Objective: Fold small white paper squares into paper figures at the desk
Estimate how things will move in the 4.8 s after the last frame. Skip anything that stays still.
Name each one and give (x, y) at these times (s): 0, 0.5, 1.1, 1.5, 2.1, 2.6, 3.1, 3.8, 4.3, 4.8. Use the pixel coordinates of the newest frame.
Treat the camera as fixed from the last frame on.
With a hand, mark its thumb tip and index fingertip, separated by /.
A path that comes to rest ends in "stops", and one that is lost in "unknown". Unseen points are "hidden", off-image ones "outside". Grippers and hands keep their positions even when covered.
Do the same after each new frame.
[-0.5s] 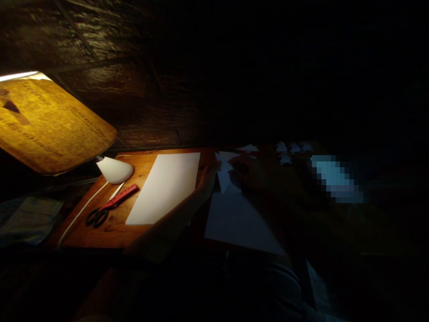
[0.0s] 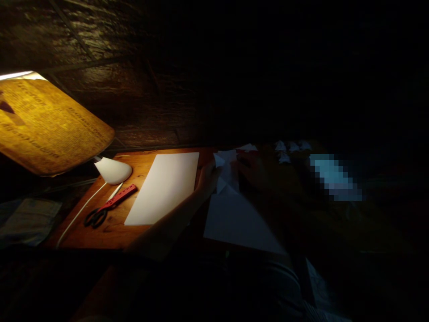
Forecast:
small creased white paper square: (227, 174) (226, 176) (225, 175) (226, 176) (227, 166) (228, 163) (227, 153) (228, 153) (233, 151) (244, 144)
large white paper sheet: (239, 222) (239, 222) (239, 222) (239, 222) (239, 222) (239, 222) (239, 222) (239, 222) (239, 222) (239, 208)
left hand: (225, 167)/(222, 167) (226, 167)/(220, 176) (226, 166)/(221, 169) (226, 169)/(222, 174) (223, 162)/(217, 168) (221, 160)/(218, 168) (222, 162)/(219, 162) (223, 163)/(210, 159) (224, 165)/(214, 162) (239, 212)/(246, 201)
right hand: (234, 162)/(234, 165) (229, 168)/(232, 166) (229, 166)/(235, 169) (229, 168)/(234, 171) (233, 161)/(236, 164) (238, 158)/(238, 161) (235, 160)/(236, 162) (233, 161)/(239, 152) (239, 158)/(242, 155) (247, 152)/(252, 153)

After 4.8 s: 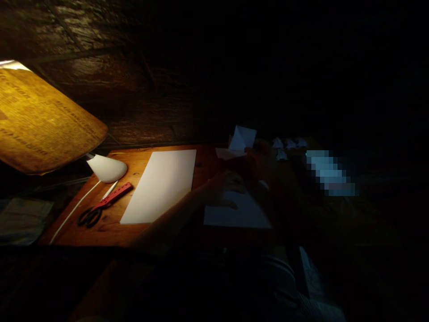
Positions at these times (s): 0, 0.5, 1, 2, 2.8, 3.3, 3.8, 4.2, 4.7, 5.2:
small creased white paper square: (242, 140) (228, 158) (222, 167) stops
large white paper sheet: (237, 205) (225, 183) stops
left hand: (237, 208)/(244, 198) (219, 166)/(215, 164) (222, 171)/(221, 164) (220, 169)/(215, 173) (220, 171)/(215, 174) (220, 172)/(217, 174) (221, 172)/(221, 173) (217, 171)/(221, 173) (219, 173)/(222, 176) (219, 172)/(222, 176)
right hand: (244, 148)/(249, 149) (236, 165)/(237, 161) (229, 171)/(230, 169) (230, 167)/(234, 168) (227, 164)/(234, 172) (227, 167)/(231, 172) (228, 173)/(227, 172) (233, 173)/(227, 174) (234, 174)/(227, 175) unknown

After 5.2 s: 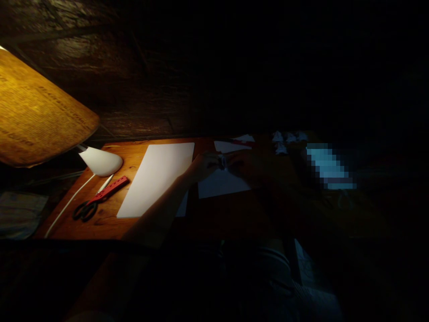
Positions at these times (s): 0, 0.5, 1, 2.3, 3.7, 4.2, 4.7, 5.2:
left hand: (218, 166)/(221, 170) (218, 168)/(223, 163) (217, 165)/(224, 161) (220, 168)/(223, 167) (218, 168)/(224, 172) (219, 168)/(224, 170) stops

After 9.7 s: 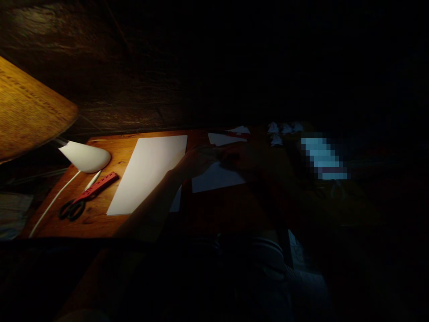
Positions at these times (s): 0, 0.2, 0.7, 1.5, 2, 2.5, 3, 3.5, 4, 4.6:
left hand: (213, 160)/(219, 164) (210, 162)/(219, 164) (206, 165)/(220, 166) (206, 167)/(221, 165) (206, 166)/(220, 164) (205, 166)/(220, 165) (206, 165)/(217, 165) (202, 163)/(213, 166) (205, 163)/(207, 168) (213, 157)/(212, 156)
right hand: (226, 162)/(220, 163) (223, 162)/(219, 161) (221, 161)/(222, 156) (219, 157)/(222, 155) (222, 157)/(220, 153) (223, 162)/(220, 156) (226, 162)/(219, 160) (220, 163)/(218, 162) (220, 163)/(219, 161) (222, 158)/(219, 156)

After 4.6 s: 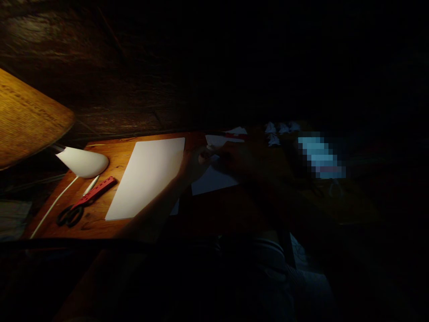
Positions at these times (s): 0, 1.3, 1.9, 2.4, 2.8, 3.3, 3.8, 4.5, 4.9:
small creased white paper square: (213, 156) (213, 157) (213, 154) (216, 154) (217, 153) (217, 155) (218, 157) (218, 158) (222, 159)
left hand: (211, 158)/(210, 158) (215, 157)/(212, 160) (214, 156)/(211, 159) (214, 155)/(210, 157) (213, 154)/(209, 159) (210, 153)/(207, 154) (216, 156)/(211, 146) (212, 149)/(209, 151) (220, 158)/(214, 164)
right hand: (220, 159)/(218, 158) (217, 157)/(218, 159) (216, 153)/(219, 157) (219, 152)/(224, 156) (219, 151)/(226, 155) (221, 144)/(226, 153) (220, 144)/(226, 151) (219, 152)/(218, 151) (214, 155)/(221, 155)

